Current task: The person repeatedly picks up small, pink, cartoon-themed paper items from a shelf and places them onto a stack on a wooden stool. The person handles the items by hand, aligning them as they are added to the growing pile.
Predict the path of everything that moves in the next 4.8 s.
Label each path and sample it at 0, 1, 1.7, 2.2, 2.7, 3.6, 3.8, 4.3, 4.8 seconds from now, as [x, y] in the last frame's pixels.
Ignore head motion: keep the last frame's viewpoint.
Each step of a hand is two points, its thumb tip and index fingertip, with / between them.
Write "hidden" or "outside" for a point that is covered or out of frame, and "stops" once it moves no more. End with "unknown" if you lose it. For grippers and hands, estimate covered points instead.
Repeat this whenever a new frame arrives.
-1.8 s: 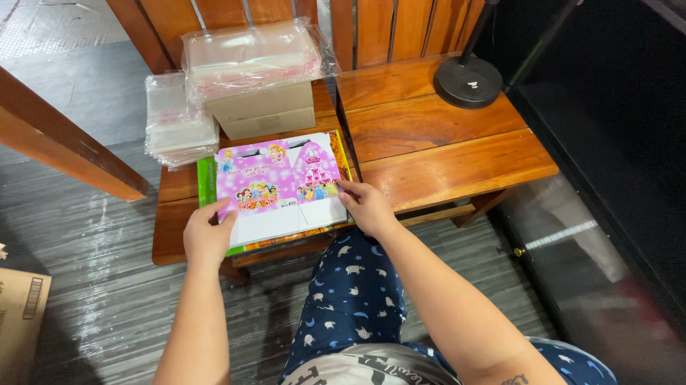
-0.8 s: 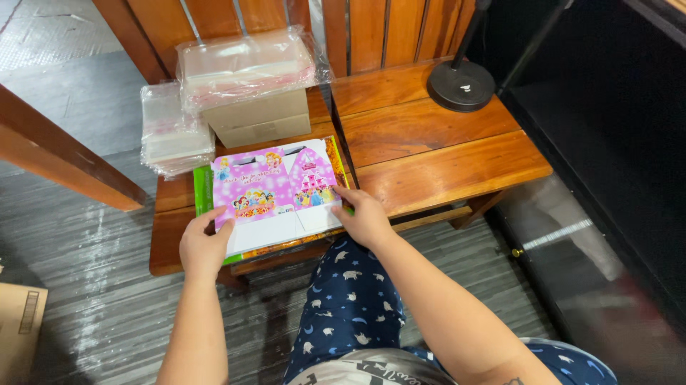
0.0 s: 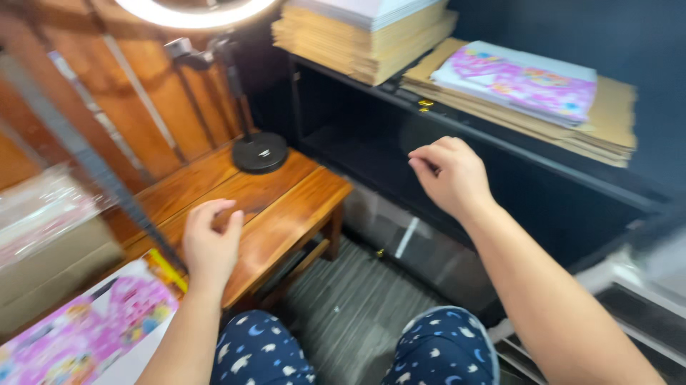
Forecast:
pink princess flat paper box: [519, 81] [516, 76] [515, 75] [514, 74] [514, 74] [517, 97] [513, 93] [513, 89] [496, 94]
left hand: [237, 214]/[231, 202] [482, 104]/[491, 94] [480, 118]/[482, 90] [476, 117]/[477, 86] [481, 119]/[464, 105] [462, 102]/[457, 98] [451, 86]/[451, 90] [435, 79]/[465, 106] [470, 113]/[455, 101]
right hand: [414, 161]/[415, 158] [533, 115]/[532, 110] [531, 109]/[531, 108] [544, 102]/[540, 105] [542, 91]/[548, 92] [559, 129]/[559, 110] [567, 120]/[564, 115] [527, 128]/[525, 117] [466, 144]/[469, 130]

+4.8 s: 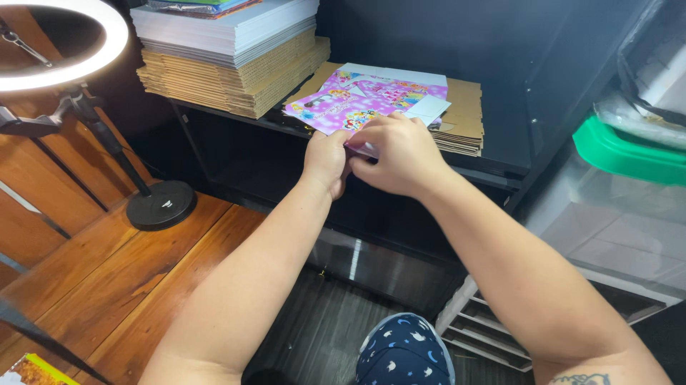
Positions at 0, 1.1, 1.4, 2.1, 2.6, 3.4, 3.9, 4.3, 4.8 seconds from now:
pink princess flat paper box: [362, 112] [376, 117] [340, 127] [86, 276] outside outside outside outside outside
left hand: [355, 130]/[343, 120] [319, 125]/[302, 110] [272, 137]/[256, 117] [27, 324]/outside outside outside outside outside outside
right hand: [351, 162]/[352, 148] [445, 132]/[451, 120] [414, 143]/[420, 128] [215, 245]/[219, 226] [97, 351]/[101, 333] outside outside outside outside

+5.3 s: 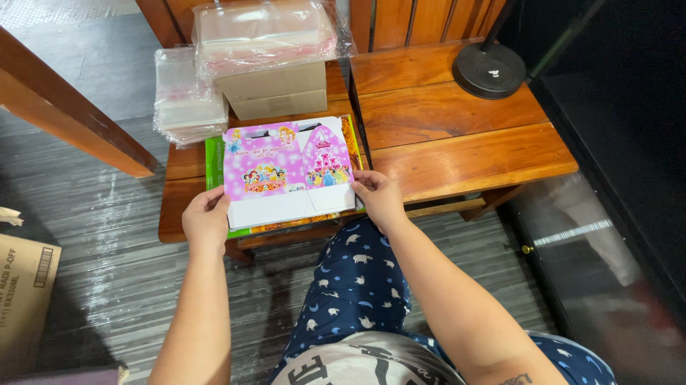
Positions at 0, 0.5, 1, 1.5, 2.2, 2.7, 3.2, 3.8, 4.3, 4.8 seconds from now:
pink princess flat paper box: [288, 173] [289, 175] [516, 199] stops
left hand: [232, 197]/[227, 188] [231, 197]/[223, 191] [223, 196]/[213, 190] [377, 152]/[371, 134] outside outside outside outside outside outside
right hand: [349, 184]/[351, 173] [351, 185]/[354, 173] [375, 180]/[378, 171] [610, 221]/[615, 211] outside outside outside outside outside outside

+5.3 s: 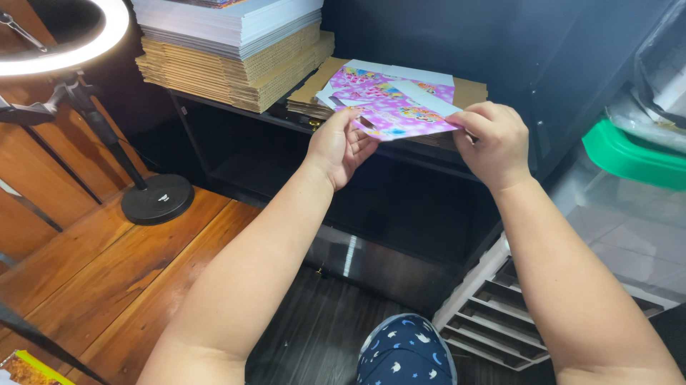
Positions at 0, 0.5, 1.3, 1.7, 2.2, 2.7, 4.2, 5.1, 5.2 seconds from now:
pink princess flat paper box: [402, 111] [395, 101] [386, 121] [385, 119] [358, 128] [218, 193] outside stops
left hand: [359, 106]/[368, 118] [365, 111]/[383, 130] [350, 130]/[344, 130] [333, 119]/[322, 109] [291, 137]/[295, 115] [134, 232]/[111, 201] outside outside outside
right hand: [460, 122]/[453, 124] [415, 134]/[417, 130] [457, 117]/[470, 108] [453, 130]/[458, 119] [439, 148]/[442, 138] [315, 199]/[318, 187] outside outside outside

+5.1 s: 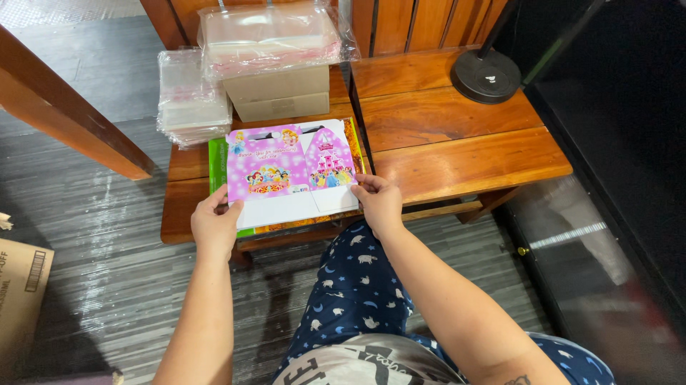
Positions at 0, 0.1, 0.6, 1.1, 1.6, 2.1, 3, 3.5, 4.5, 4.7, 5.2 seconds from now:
pink princess flat paper box: [292, 174] [292, 174] [291, 175] [289, 173] [288, 173] [291, 173] [291, 172] [410, 159] stops
left hand: [239, 204]/[224, 189] [239, 204]/[225, 189] [245, 202]/[235, 185] [293, 216]/[278, 192] [291, 224]/[278, 192] [276, 228]/[247, 186] [275, 226]/[248, 190] [293, 206]/[258, 159] outside outside outside
right hand: [352, 187]/[356, 178] [351, 186]/[356, 177] [350, 193]/[348, 177] [341, 219]/[338, 188] [341, 221]/[339, 188] [338, 218]/[347, 180] [340, 213]/[346, 186] [417, 187]/[422, 168] outside outside outside

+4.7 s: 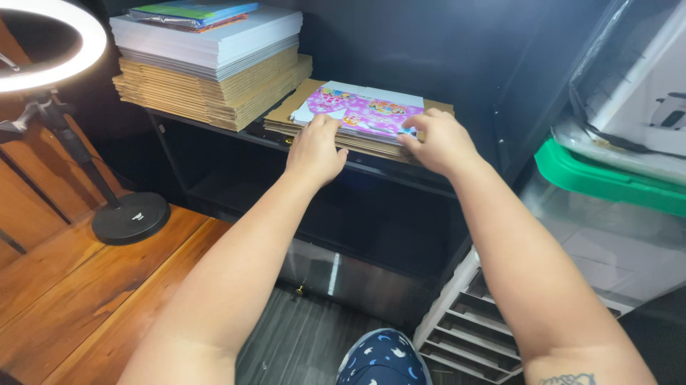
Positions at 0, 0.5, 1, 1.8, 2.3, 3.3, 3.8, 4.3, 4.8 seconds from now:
pink princess flat paper box: [362, 110] [358, 108] [352, 110] [365, 121] [364, 127] [344, 127] [352, 133] [357, 135] [325, 136]
left hand: [345, 153]/[339, 128] [348, 157]/[342, 133] [357, 166]/[353, 134] [363, 140]/[357, 144] [340, 142]/[345, 138] [331, 145]/[325, 144] [308, 139]/[307, 141] [301, 142]/[296, 130] [249, 153]/[251, 127]
right hand: [403, 137]/[406, 129] [387, 132]/[388, 131] [394, 117]/[393, 119] [376, 142]/[378, 140] [428, 143]/[422, 136] [345, 158]/[348, 155] [423, 138]/[431, 128] [422, 141]/[428, 132] [403, 148]/[405, 141]

